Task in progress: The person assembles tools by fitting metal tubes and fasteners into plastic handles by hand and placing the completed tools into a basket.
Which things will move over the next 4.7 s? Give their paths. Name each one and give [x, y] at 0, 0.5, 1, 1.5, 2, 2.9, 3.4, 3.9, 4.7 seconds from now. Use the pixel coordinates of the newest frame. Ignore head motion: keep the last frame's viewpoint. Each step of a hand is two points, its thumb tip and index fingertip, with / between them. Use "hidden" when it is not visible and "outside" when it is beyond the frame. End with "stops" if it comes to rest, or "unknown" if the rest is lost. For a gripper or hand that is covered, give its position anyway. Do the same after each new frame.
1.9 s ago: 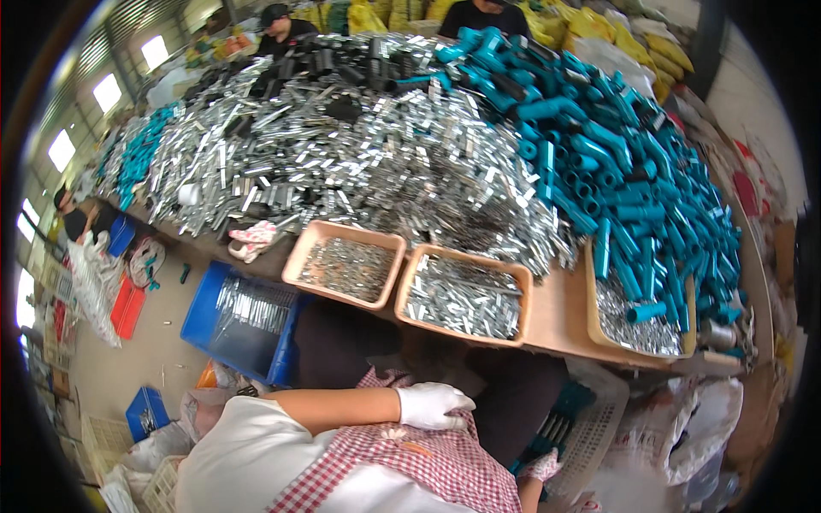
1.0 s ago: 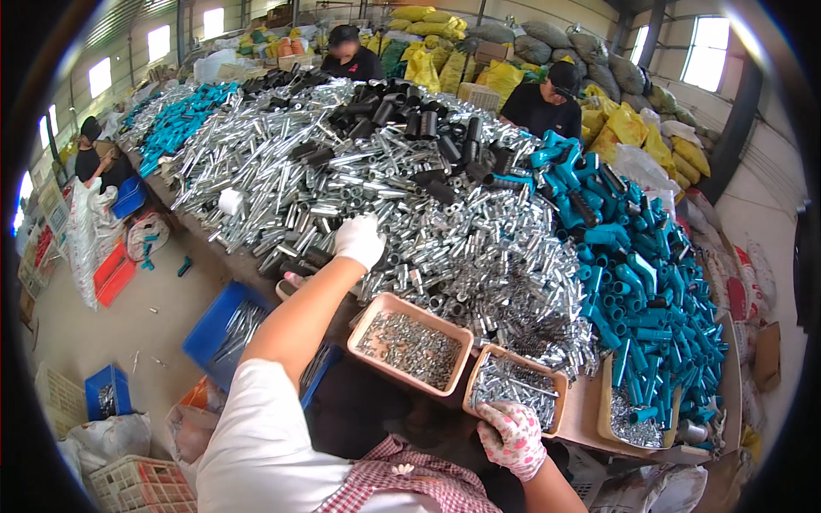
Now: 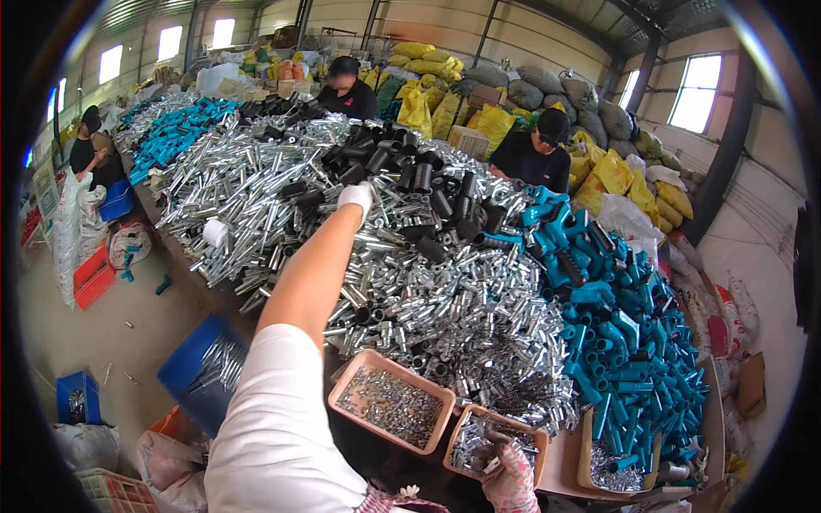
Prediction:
short wide metal tube: [494, 464] [446, 461] [455, 494] outside [518, 505] [516, 505] [465, 504] [447, 499] [428, 488]
long slotted metal tube: hidden [424, 400] [439, 468] [477, 471] [512, 471] [489, 485] [447, 498] [427, 487] [401, 473]
small metal cylindrical insert: hidden hidden hidden hidden [526, 321] [472, 464] hidden hidden hidden
left hand: [374, 179]/[377, 196] [445, 430]/[446, 430] [444, 492]/[464, 481] [498, 350]/[497, 315] [528, 326]/[518, 318] [466, 472]/[471, 461] [438, 509]/[451, 491] [245, 380]/[236, 378] [255, 360]/[250, 358]
right hand: [510, 445]/[493, 433] [433, 472]/[432, 458] [435, 502]/[436, 487] outside/[467, 498] [534, 501]/[521, 480] [500, 508]/[512, 491] outside/[458, 483] [435, 505]/[438, 488] [414, 496]/[421, 473]

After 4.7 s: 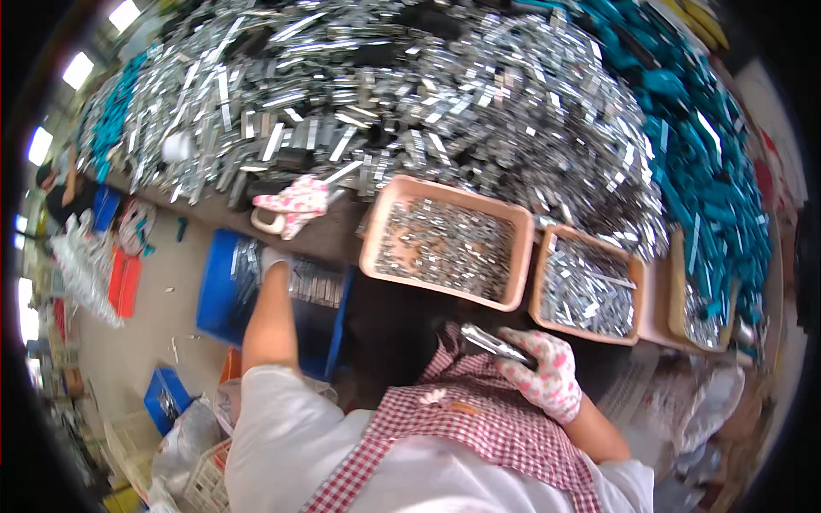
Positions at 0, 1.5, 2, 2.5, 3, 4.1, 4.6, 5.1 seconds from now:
short wide metal tube: [516, 355] [546, 386] [557, 381] [610, 381] [632, 381] [599, 386] [586, 396] [577, 398]
long slotted metal tube: [481, 339] [515, 368] [530, 363] [597, 358] [626, 356] [576, 366] hidden hidden
teal slotted plastic sleeve: hidden hidden hidden [705, 227] [689, 204] [577, 366] [576, 379] [566, 394]
left hand: [290, 242]/[285, 242] [475, 339]/[491, 345] [514, 347]/[524, 342] [640, 268]/[640, 231] [672, 203]/[678, 198] [524, 367]/[570, 334] [520, 374]/[554, 332] [500, 376]/[531, 363]
right hand: [501, 369]/[505, 335] [530, 390]/[543, 362] [539, 387]/[554, 358] [593, 385]/[611, 358] [618, 380]/[637, 361] [583, 395]/[596, 364] [569, 399]/[583, 372] [553, 419]/[560, 373]

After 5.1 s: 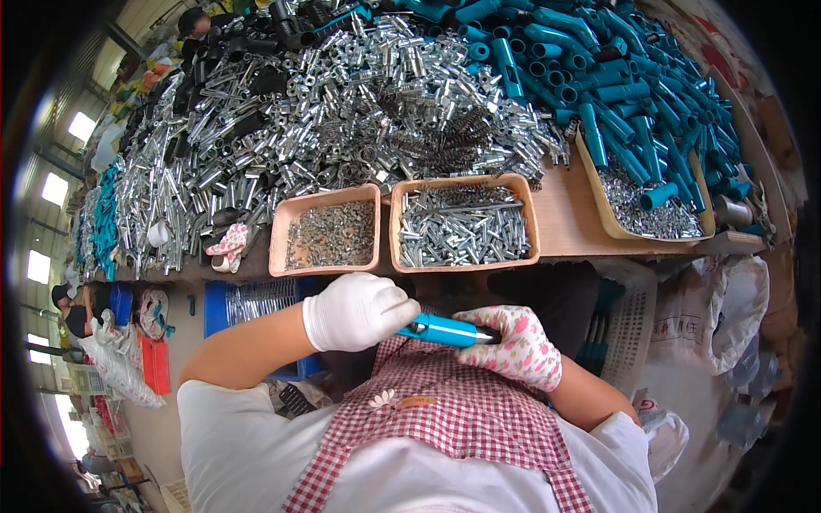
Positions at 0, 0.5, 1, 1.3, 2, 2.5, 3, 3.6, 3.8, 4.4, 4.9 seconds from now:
teal slotted plastic sleeve: [436, 330] [485, 295] [478, 295] [465, 310] [463, 331] [442, 346] [422, 336] [419, 302] [413, 301] [415, 295] [413, 307]
small metal pin: hidden hidden [432, 250] [444, 282] [451, 318] hidden hidden hidden hidden hidden hidden
small metal fastener: hidden hidden hidden hidden hidden hidden hidden hidden [327, 236] [327, 229] [385, 298]
left hand: [390, 332]/[408, 311] [424, 243]/[431, 227] [428, 233]/[429, 229] [438, 285]/[434, 270] [451, 308]/[439, 302] [444, 353]/[431, 325] [416, 341]/[432, 302] [348, 233]/[342, 236] [339, 237]/[344, 236] [334, 226]/[338, 225] [402, 302]/[391, 290]
right hand: [459, 365]/[458, 316] [485, 326]/[488, 293] [482, 321]/[490, 287] [470, 336]/[472, 306] [457, 348]/[464, 305] [456, 364]/[452, 321] [465, 366]/[445, 317] [467, 343]/[454, 294] [460, 337]/[449, 288] [463, 332]/[451, 280] [458, 332]/[439, 282]

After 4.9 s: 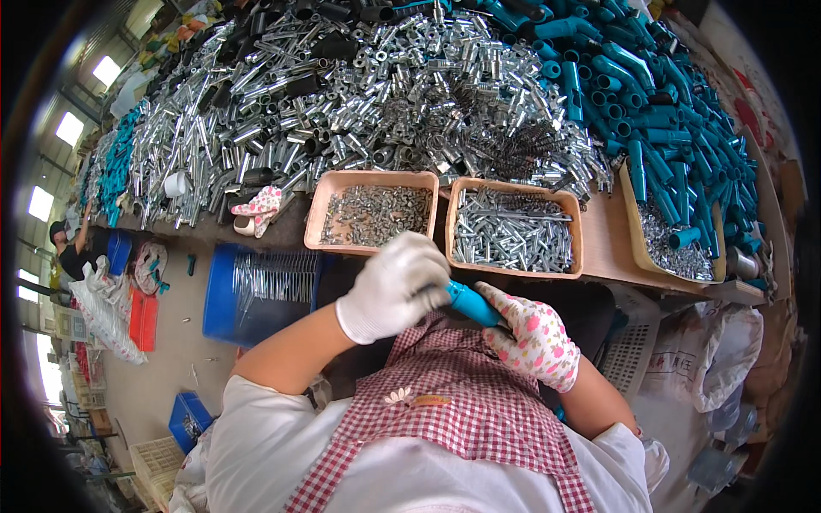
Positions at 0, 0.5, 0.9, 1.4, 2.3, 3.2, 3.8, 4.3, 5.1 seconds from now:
short wide metal tube: hidden [507, 348] [520, 352] [537, 357] [540, 352] [526, 343] [512, 362] [525, 326] [542, 262]
teal slotted plastic sleeve: [468, 303] [471, 340] [488, 303] [505, 288] [508, 283] [490, 280] [478, 319] [472, 331] [523, 187]
small metal fastener: hidden hidden hidden hidden hidden [406, 215] [457, 290] [454, 320] hidden
left hand: [452, 297]/[444, 283] [437, 343]/[456, 327] [410, 231]/[414, 208] [400, 205]/[395, 207] [422, 238]/[410, 224] [406, 211]/[408, 209] [458, 319]/[454, 303] [447, 349]/[451, 318] [428, 35]/[383, 6]
right hand: [494, 334]/[484, 283] [491, 364]/[477, 312] [505, 345]/[500, 291] [532, 315]/[509, 282] [541, 324]/[507, 278] [522, 316]/[488, 278] [495, 340]/[467, 303] [485, 356]/[472, 316] [551, 223]/[518, 197]

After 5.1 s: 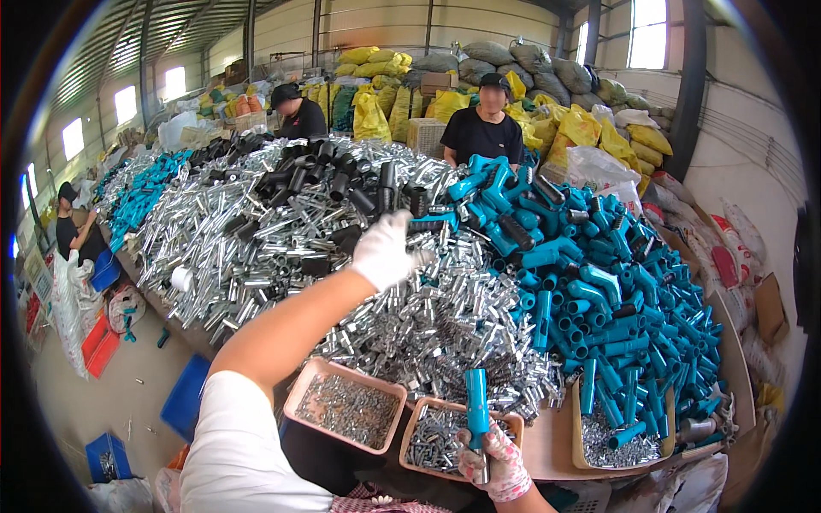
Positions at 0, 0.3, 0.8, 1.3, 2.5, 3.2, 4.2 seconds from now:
short wide metal tube: [481, 467] [479, 467] [478, 465] [477, 463] [401, 492] [380, 499] hidden
teal slotted plastic sleeve: [477, 408] [478, 406] [475, 407] [474, 406] [406, 458] [405, 445] [421, 438]
left hand: [432, 258]/[404, 215] [437, 205]/[409, 178] [432, 205]/[424, 194] [365, 308]/[358, 289] [412, 407]/[441, 409] [420, 463]/[422, 458] [425, 471]/[416, 451]
right hand: [494, 440]/[472, 413] [490, 434]/[474, 410] [485, 433]/[472, 410] [483, 435]/[469, 411] [405, 473]/[385, 463] [458, 451]/[447, 427] [526, 399]/[528, 387]

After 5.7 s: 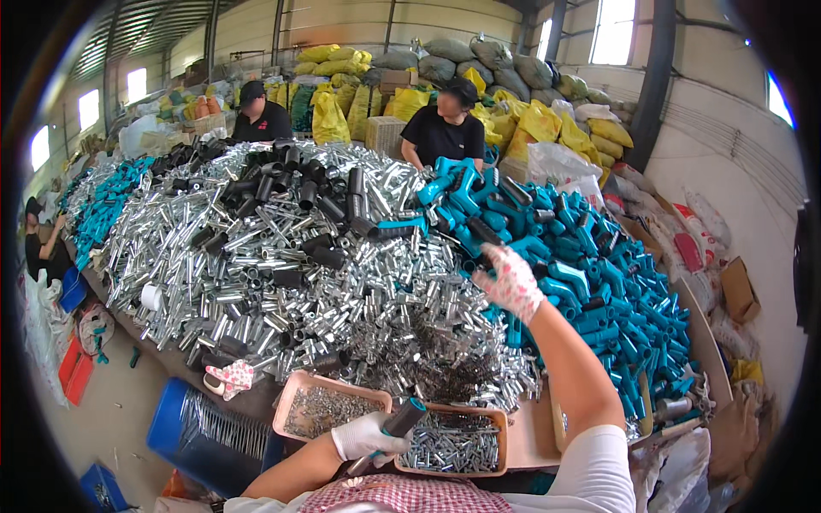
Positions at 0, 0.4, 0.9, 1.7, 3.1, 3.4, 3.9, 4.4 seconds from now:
short wide metal tube: [361, 466] [357, 466] [355, 466] [361, 467] hidden [298, 422] hidden hidden
teal slotted plastic sleeve: [403, 419] [401, 422] [398, 421] [401, 419] [384, 488] [384, 467] [385, 487] [354, 447]
black rubber grip sleeve: [403, 418] [402, 421] [401, 418] [403, 416] [394, 489] [392, 468] [392, 488] [358, 446]
teal pistol-grip handle: [477, 233] [478, 228] [475, 237] [496, 284] [446, 512] outside [458, 505] [424, 466]
left hand: [408, 444]/[405, 444] [406, 448]/[401, 449] [403, 446]/[404, 445] [408, 445]/[405, 444] [378, 496]/[369, 485] [368, 449]/[361, 449] [374, 490]/[373, 477] [358, 458]/[349, 448]
right hand: [473, 288]/[482, 253] [471, 250]/[488, 221] [482, 258]/[487, 229] [507, 310]/[507, 269] [448, 512]/[423, 490] [446, 483]/[412, 483] [497, 460]/[493, 424] [469, 492]/[444, 457]

